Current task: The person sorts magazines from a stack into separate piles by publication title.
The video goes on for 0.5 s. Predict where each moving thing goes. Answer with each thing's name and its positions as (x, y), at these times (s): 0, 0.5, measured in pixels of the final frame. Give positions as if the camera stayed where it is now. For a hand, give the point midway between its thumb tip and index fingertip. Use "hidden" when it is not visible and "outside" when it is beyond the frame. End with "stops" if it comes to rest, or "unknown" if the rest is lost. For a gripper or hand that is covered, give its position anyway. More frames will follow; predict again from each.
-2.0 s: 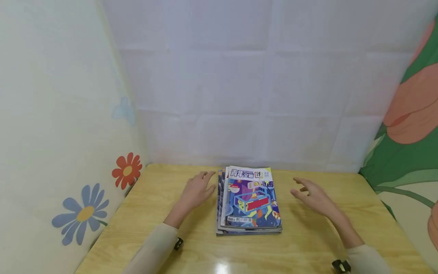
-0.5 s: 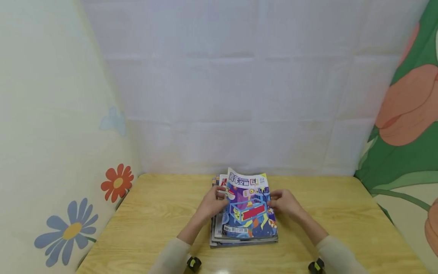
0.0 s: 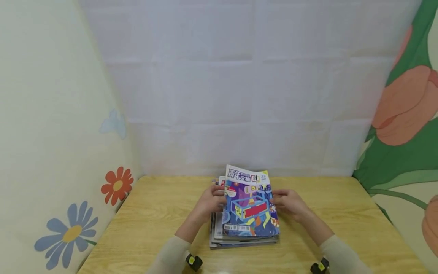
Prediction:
purple illustrated magazine: (250, 202) (269, 199)
left hand: (212, 193) (229, 190)
right hand: (256, 195) (276, 191)

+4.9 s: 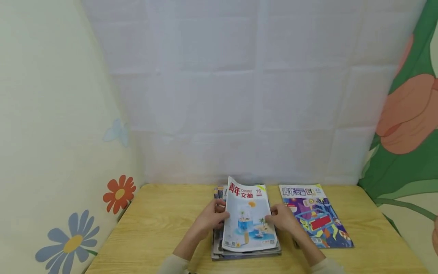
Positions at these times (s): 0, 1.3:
white magazine with red title: (249, 217) (271, 206)
left hand: (213, 208) (231, 198)
right hand: (253, 213) (278, 200)

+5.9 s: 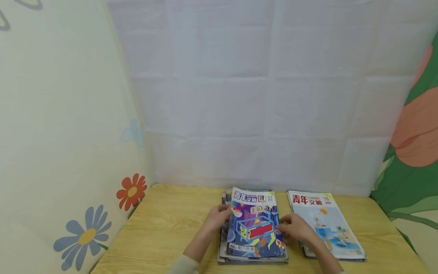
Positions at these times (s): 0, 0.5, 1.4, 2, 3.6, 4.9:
purple illustrated magazine: (255, 224) (261, 223) (274, 218) (302, 219) (328, 224) (328, 224)
left hand: (216, 207) (224, 209) (233, 210) (260, 211) (276, 207) (213, 209)
right hand: (263, 223) (266, 222) (280, 215) (306, 215) (328, 215) (268, 212)

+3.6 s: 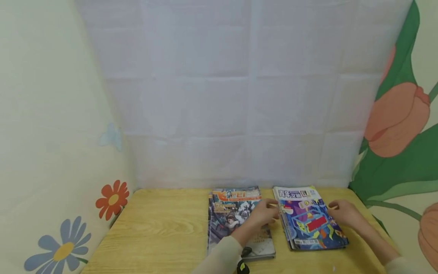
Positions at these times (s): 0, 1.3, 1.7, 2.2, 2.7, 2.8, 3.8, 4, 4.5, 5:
comic magazine with orange title: (240, 221) (240, 221) (239, 221) (239, 220) (242, 220) (242, 220) (214, 222) (200, 223) (177, 226) (171, 225)
left hand: (263, 204) (201, 210) (199, 215) (199, 214) (201, 214) (201, 214) (173, 213) (160, 215) (139, 217) (132, 217)
right hand: (312, 208) (256, 210) (253, 218) (253, 221) (253, 220) (254, 220) (227, 216) (213, 216) (190, 223) (184, 225)

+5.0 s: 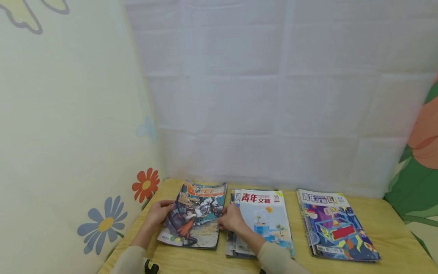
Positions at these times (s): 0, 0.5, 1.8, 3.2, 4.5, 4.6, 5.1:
white magazine with red title: (264, 222) (264, 222) (264, 222) (263, 222) (280, 218) (285, 218) (312, 221)
left hand: (161, 203) (157, 205) (209, 206) (225, 210) (240, 206) (244, 206) (270, 210)
right hand: (206, 216) (207, 216) (265, 214) (271, 225) (286, 218) (291, 218) (321, 219)

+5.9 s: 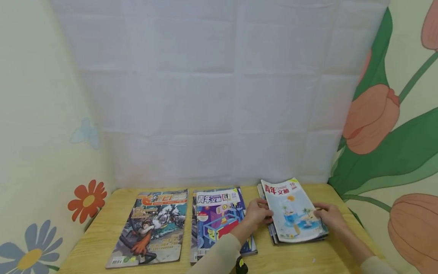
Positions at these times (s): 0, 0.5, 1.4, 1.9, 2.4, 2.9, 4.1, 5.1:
purple illustrated magazine: (222, 223) (222, 223) (222, 223) (222, 223) (223, 221) (224, 221) (229, 221) (241, 216)
left hand: (256, 206) (250, 202) (205, 206) (185, 211) (186, 216) (187, 215) (190, 217) (202, 210)
right hand: (299, 206) (297, 208) (249, 204) (236, 213) (232, 220) (233, 222) (236, 222) (249, 214)

